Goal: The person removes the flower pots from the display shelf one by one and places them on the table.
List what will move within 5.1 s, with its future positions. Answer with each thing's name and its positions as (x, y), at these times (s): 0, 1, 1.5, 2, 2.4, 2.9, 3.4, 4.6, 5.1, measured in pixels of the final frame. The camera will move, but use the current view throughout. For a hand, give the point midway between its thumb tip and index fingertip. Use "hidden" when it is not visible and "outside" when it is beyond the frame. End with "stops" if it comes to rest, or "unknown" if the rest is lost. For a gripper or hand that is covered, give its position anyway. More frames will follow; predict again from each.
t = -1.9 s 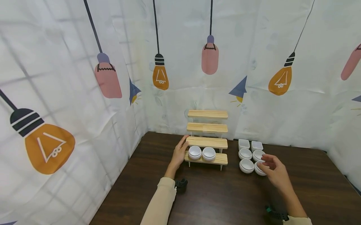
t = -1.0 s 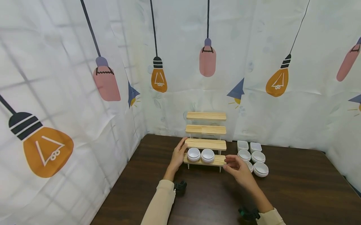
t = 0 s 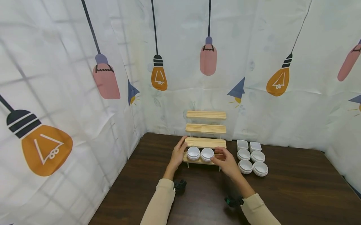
round white flower pot: (207, 154) (207, 155) (208, 155) (207, 155) (210, 154) (214, 153) (216, 153) (222, 157) (224, 159)
right hand: (208, 154) (202, 154) (202, 155) (202, 155) (205, 154) (209, 153) (212, 152) (218, 157) (220, 159)

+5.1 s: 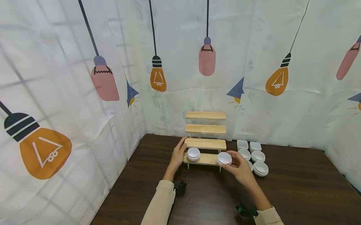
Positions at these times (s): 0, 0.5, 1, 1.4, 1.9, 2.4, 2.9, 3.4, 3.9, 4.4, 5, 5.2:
round white flower pot: (224, 159) (227, 161) (230, 162) (234, 163) (237, 164) (241, 166) (242, 168) (244, 171) (246, 172) (248, 176) (249, 178) (249, 179)
right hand: (220, 159) (222, 161) (226, 162) (230, 163) (233, 164) (237, 167) (239, 168) (240, 170) (242, 173) (245, 176) stops

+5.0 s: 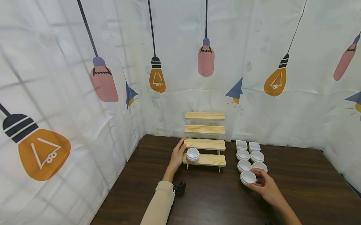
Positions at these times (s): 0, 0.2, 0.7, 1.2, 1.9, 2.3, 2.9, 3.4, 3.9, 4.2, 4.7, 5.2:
right hand: (244, 178) (244, 179) (243, 180) (243, 180) (245, 180) (246, 175) (222, 167) (207, 163) (198, 158) (194, 156) (190, 155) (188, 155)

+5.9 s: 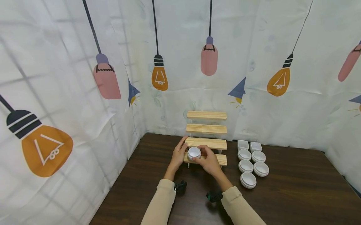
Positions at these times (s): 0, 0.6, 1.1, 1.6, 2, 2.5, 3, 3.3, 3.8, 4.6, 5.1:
round white flower pot: (194, 154) (196, 154) (201, 155) (207, 157) (210, 157) (213, 159) (217, 160) (221, 161) (229, 163) (255, 169) (263, 173)
right hand: (189, 154) (191, 155) (196, 156) (203, 158) (206, 159) (209, 160) (213, 161) (217, 162) (225, 164) (252, 171) (262, 176)

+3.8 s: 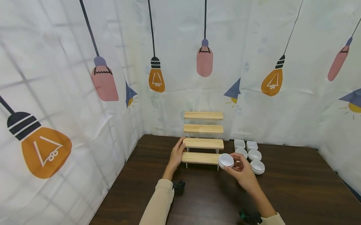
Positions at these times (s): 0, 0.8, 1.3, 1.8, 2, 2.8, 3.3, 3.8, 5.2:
round white flower pot: (226, 161) (251, 167) (258, 171) (263, 175) (264, 176) (264, 177) (263, 178) (263, 179) (261, 180)
right hand: (222, 163) (249, 169) (257, 173) (262, 177) (263, 177) (263, 179) (262, 180) (261, 180) (259, 182)

